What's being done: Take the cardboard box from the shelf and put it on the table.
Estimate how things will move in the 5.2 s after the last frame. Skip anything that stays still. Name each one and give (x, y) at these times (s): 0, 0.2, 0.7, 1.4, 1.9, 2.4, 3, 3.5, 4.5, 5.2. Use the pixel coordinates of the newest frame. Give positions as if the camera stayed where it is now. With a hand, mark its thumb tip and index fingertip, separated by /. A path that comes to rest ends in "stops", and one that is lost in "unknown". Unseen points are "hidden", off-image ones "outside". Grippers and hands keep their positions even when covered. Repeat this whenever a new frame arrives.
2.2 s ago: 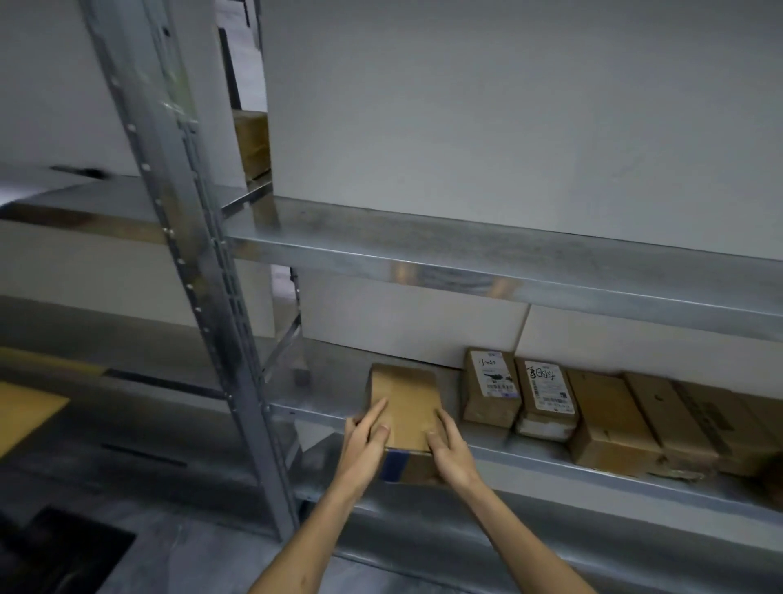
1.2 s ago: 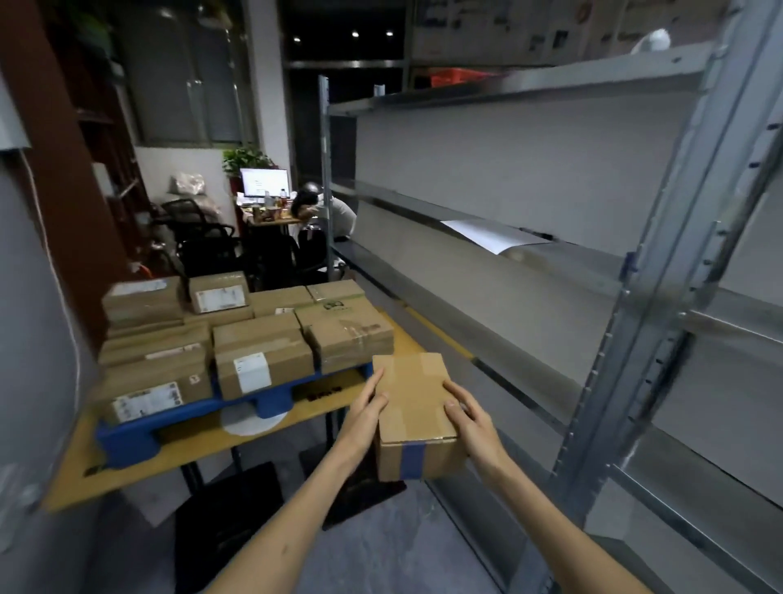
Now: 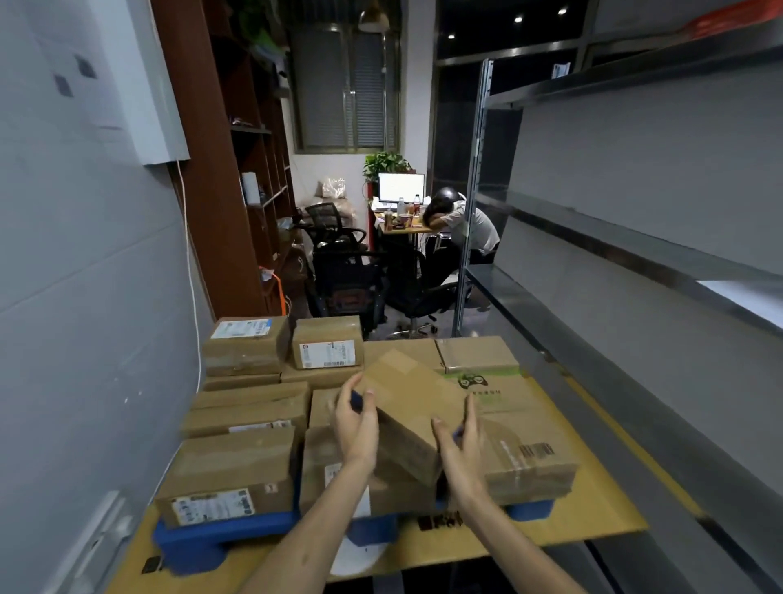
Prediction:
cardboard box with blue print: (412, 407) (420, 374) (405, 345) stops
left hand: (369, 389)/(364, 375) (389, 364)/(379, 353) (394, 343)/(373, 337) (402, 338)/(373, 335) (448, 359)/(412, 335) (742, 591)/(700, 505) unknown
right hand: (435, 414)/(472, 391) (447, 382)/(461, 361) (435, 337)/(436, 325) (437, 328)/(442, 318) (475, 355)/(491, 337) outside unknown

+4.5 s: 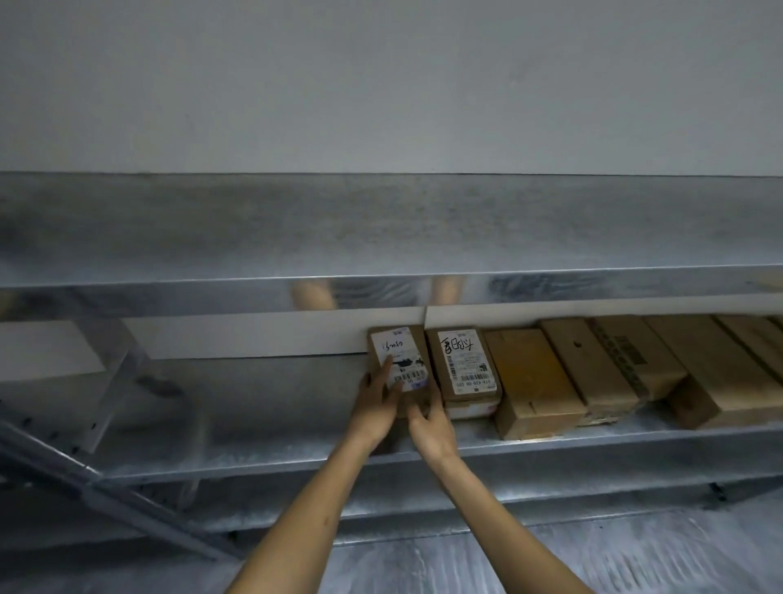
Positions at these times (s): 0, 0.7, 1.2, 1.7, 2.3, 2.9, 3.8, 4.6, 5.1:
small cardboard box with white label: (400, 367) (349, 438) (102, 581) outside hidden hidden outside outside outside
left hand: (397, 379)/(389, 354) (359, 481)/(345, 450) outside unknown
right hand: (410, 401)/(426, 377) (392, 473)/(395, 462) outside outside unknown

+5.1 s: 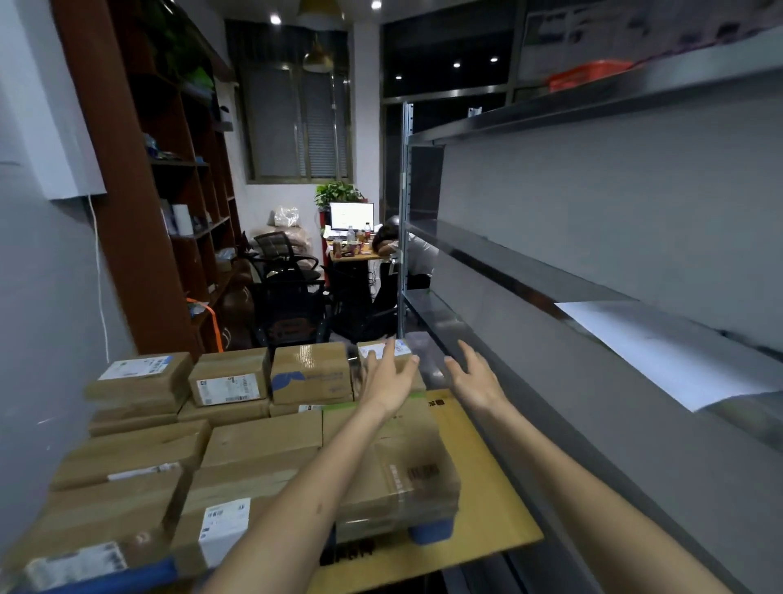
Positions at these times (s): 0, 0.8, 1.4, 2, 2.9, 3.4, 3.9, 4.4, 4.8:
left hand: (417, 354)/(391, 336) outside unknown
right hand: (448, 356)/(461, 339) outside unknown

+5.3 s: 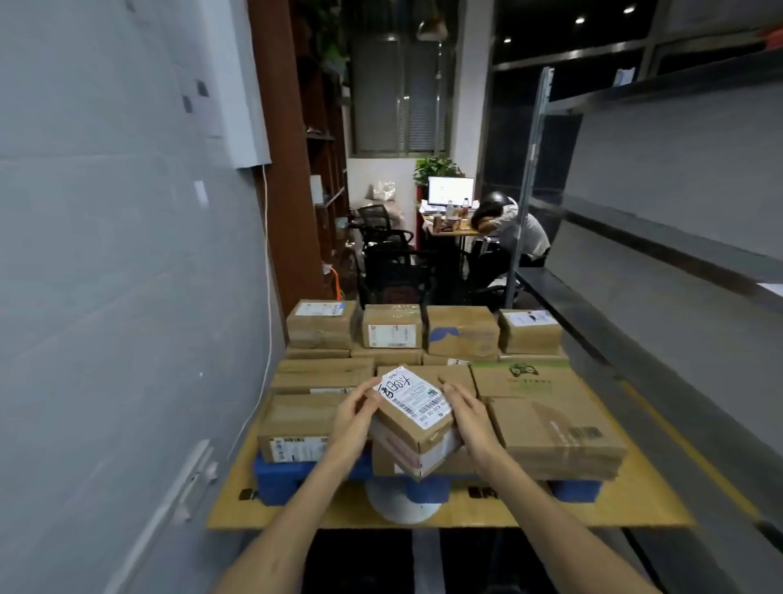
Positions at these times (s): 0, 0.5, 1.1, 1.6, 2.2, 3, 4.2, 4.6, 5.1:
labeled cardboard box with white and red tape: (414, 418) (330, 359) (315, 350) stops
left hand: (378, 393)/(385, 379) (308, 350)/(298, 341) (307, 345)/(297, 333) (309, 347)/(298, 334) (376, 353)/(363, 325) unknown
right hand: (444, 387)/(435, 379) (348, 353)/(360, 335) (325, 341)/(339, 327) (327, 343)/(342, 332) (392, 350)/(417, 340) unknown

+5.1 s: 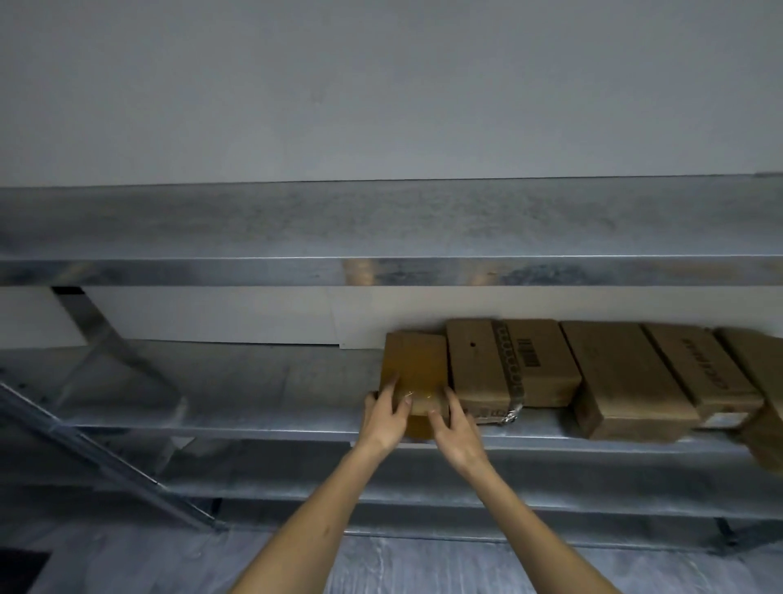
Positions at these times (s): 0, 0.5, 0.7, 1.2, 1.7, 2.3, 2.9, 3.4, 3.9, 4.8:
cardboard box with yellow tape: (415, 378) (372, 418) (297, 443) outside outside hidden hidden hidden hidden hidden
left hand: (408, 395)/(396, 372) (348, 424)/(359, 410) (258, 456)/(274, 442) outside unknown
right hand: (429, 405)/(446, 383) (386, 434)/(395, 415) (311, 457)/(322, 434) outside outside unknown

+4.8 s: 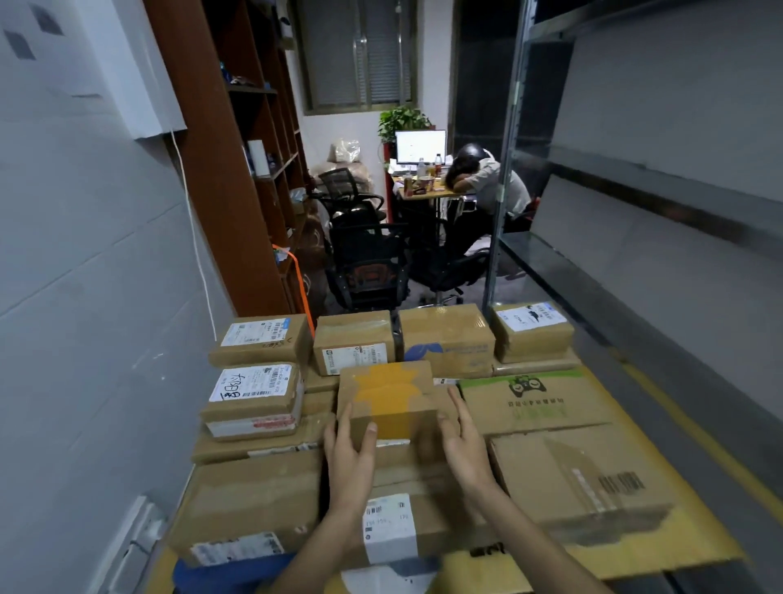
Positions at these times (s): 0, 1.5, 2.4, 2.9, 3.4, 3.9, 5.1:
cardboard box with yellow tape: (389, 404) hidden hidden hidden hidden (402, 413) (402, 413)

